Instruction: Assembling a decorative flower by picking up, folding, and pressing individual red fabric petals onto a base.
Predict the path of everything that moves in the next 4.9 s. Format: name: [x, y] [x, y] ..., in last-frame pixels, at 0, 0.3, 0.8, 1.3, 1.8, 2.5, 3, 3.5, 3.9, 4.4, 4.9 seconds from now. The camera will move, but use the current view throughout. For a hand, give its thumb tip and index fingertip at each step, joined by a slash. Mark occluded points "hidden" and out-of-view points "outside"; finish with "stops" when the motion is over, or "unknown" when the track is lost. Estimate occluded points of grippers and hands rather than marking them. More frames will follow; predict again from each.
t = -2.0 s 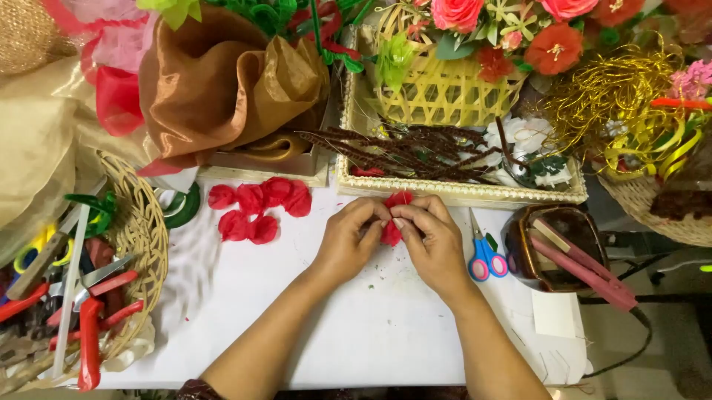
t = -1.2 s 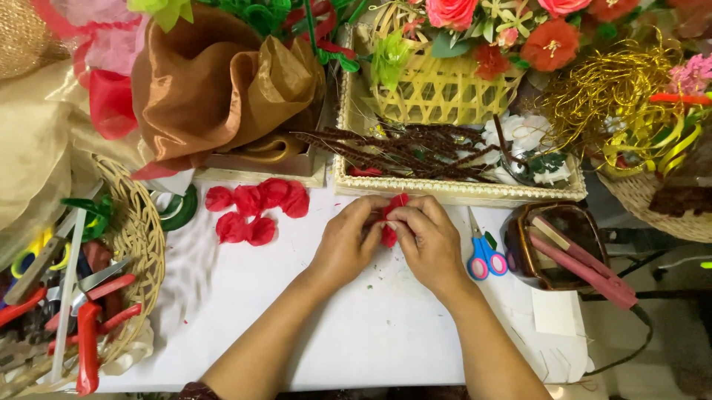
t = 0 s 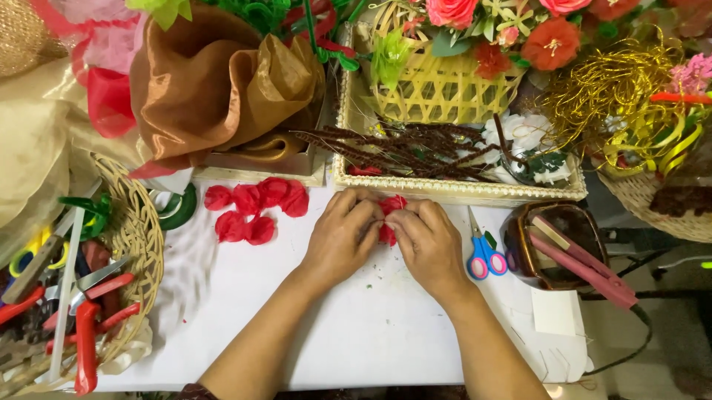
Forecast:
red fabric petal flower: [390, 219] [389, 219] [389, 219] [395, 219] [398, 221] [400, 225] [401, 223] [394, 231] [390, 236] stops
sewing needle with thread: [400, 202] [401, 203] [402, 201] [442, 179] [462, 203] [481, 184] [447, 191] [416, 197] stops
left hand: [381, 224]/[379, 220] [380, 222]/[381, 218] [380, 226]/[377, 222] [379, 223]/[373, 225] [377, 227]/[374, 230] [376, 230]/[375, 232] [381, 229]/[381, 231] [383, 217]/[380, 191] [385, 223]/[395, 213] [388, 221]/[394, 217] [385, 220]/[389, 217]
right hand: [394, 220]/[391, 220] [395, 219]/[391, 220] [394, 218]/[390, 218] [443, 204]/[431, 184] [469, 205]/[471, 198] [487, 196]/[496, 176] [424, 211]/[416, 197] [417, 217]/[413, 215] [409, 214]/[406, 212] [402, 215]/[401, 211] [425, 205]/[413, 198]

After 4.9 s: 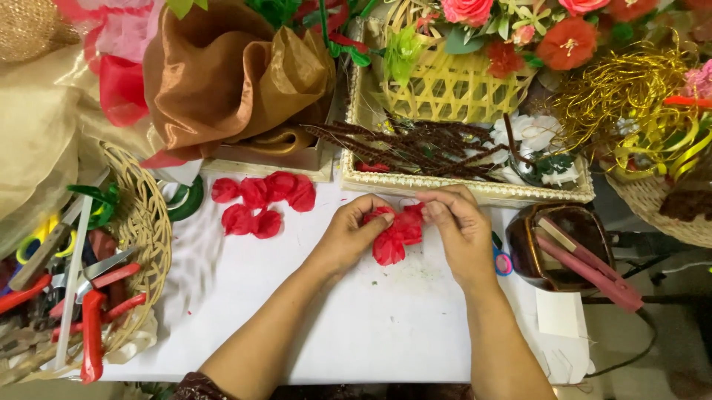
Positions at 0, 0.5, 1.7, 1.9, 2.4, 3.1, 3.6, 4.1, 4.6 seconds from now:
sewing needle with thread: [423, 198] [414, 215] [399, 212] [398, 211] [396, 212] [397, 212] [400, 213] hidden hidden
right hand: [433, 202]/[421, 194] [422, 215]/[420, 211] [421, 221]/[404, 211] [417, 220]/[402, 211] [415, 219]/[400, 212] [416, 217]/[401, 211] [410, 216]/[407, 211] [397, 221]/[393, 218] [399, 222]/[394, 222]

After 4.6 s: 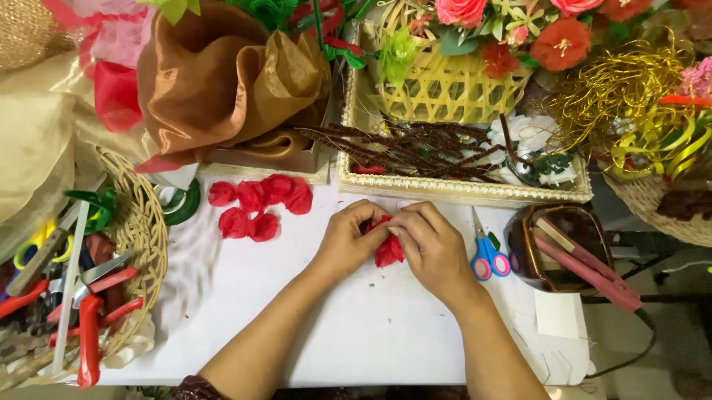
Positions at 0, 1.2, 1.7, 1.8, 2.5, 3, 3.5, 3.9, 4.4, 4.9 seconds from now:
sewing needle with thread: hidden [445, 230] [415, 220] [408, 214] [392, 212] [392, 211] [392, 212] [392, 213] [388, 220] [406, 221]
left hand: [388, 227]/[387, 226] [384, 225]/[388, 221] [383, 213]/[389, 210] [386, 213]/[390, 210] [386, 214]/[390, 210] [388, 214]/[392, 211] [386, 213]/[391, 214] [388, 216]/[393, 216] [392, 223]/[393, 223] [387, 232]/[390, 229]
right hand: [395, 224]/[390, 224] [485, 222]/[481, 224] [426, 219]/[423, 215] [419, 217]/[412, 212] [416, 221]/[399, 212] [416, 220]/[400, 211] [411, 217]/[400, 213] [406, 217]/[400, 213] [394, 221]/[395, 215] [407, 216]/[401, 224]

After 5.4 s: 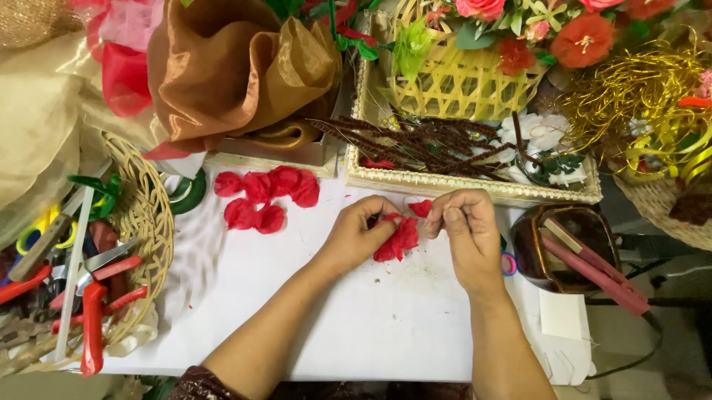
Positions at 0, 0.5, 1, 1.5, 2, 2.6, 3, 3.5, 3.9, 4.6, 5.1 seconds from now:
red fabric petal flower: [396, 237] [392, 233] [390, 228] [390, 229] [391, 228] [392, 228] [393, 230] [394, 233] [391, 235] [389, 230] [387, 226]
sewing needle with thread: [435, 218] [453, 224] [442, 230] [421, 219] [401, 206] [399, 206] [400, 207] [402, 209] [407, 211] [417, 213] [435, 225]
left hand: [395, 224]/[399, 220] [393, 216]/[397, 216] [389, 204]/[393, 204] [390, 206]/[393, 207] [393, 207]/[396, 207] [394, 207]/[398, 205] [397, 210]/[400, 208] [398, 214]/[401, 212] [395, 224]/[398, 220] [391, 213]/[396, 212] [386, 206]/[390, 208]
right hand: [453, 208]/[450, 207] [481, 217]/[479, 218] [457, 232]/[457, 228] [432, 221]/[432, 219] [422, 216]/[409, 208] [424, 218]/[405, 206] [418, 215]/[405, 207] [413, 214]/[409, 209] [404, 216]/[401, 212] [431, 213]/[428, 214] [451, 222]/[448, 223]

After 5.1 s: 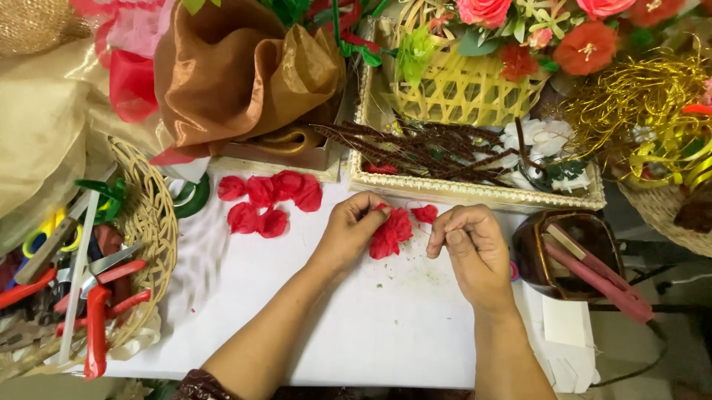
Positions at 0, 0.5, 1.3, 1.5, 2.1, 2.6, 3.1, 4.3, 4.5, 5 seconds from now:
sewing needle with thread: [438, 231] [442, 222] [461, 220] [463, 220] [465, 218] [455, 217] [444, 220] [420, 222] [429, 221] [449, 216]
left hand: [389, 211]/[393, 213] [392, 209]/[395, 209] [391, 212]/[393, 211] [391, 210]/[392, 210] [390, 210]/[391, 210] [392, 209]/[392, 212] [388, 206]/[390, 209] [387, 205]/[393, 198] [388, 204]/[393, 199] [384, 204]/[387, 204]
right hand: [454, 229]/[450, 230] [458, 219]/[462, 214] [475, 214]/[481, 212] [477, 214]/[485, 212] [481, 212]/[487, 210] [467, 212]/[472, 210] [456, 216]/[459, 212] [430, 221]/[432, 217] [442, 219]/[445, 217] [464, 214]/[467, 214]

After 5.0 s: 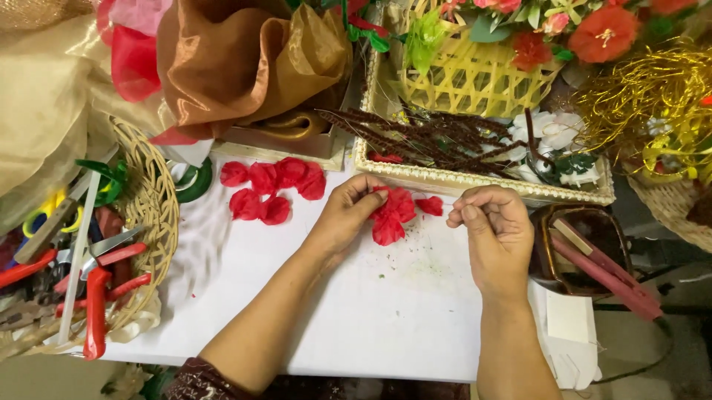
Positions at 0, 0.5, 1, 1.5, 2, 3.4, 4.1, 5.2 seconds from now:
sewing needle with thread: [455, 207] [443, 209] [431, 217] [441, 213] [434, 202] [407, 201] stops
left hand: [388, 194]/[391, 193] [390, 193]/[392, 192] [387, 194]/[388, 196] [383, 192]/[384, 195] [388, 194]/[392, 194] [398, 201]/[402, 201] [401, 203]/[404, 202] [405, 208]/[410, 200]
right hand: [470, 205]/[473, 205] [455, 209]/[456, 204] [445, 217]/[442, 213] [453, 210]/[453, 210] [446, 205]/[445, 202] [430, 206]/[415, 201] [430, 207]/[413, 202] [421, 207]/[413, 203]

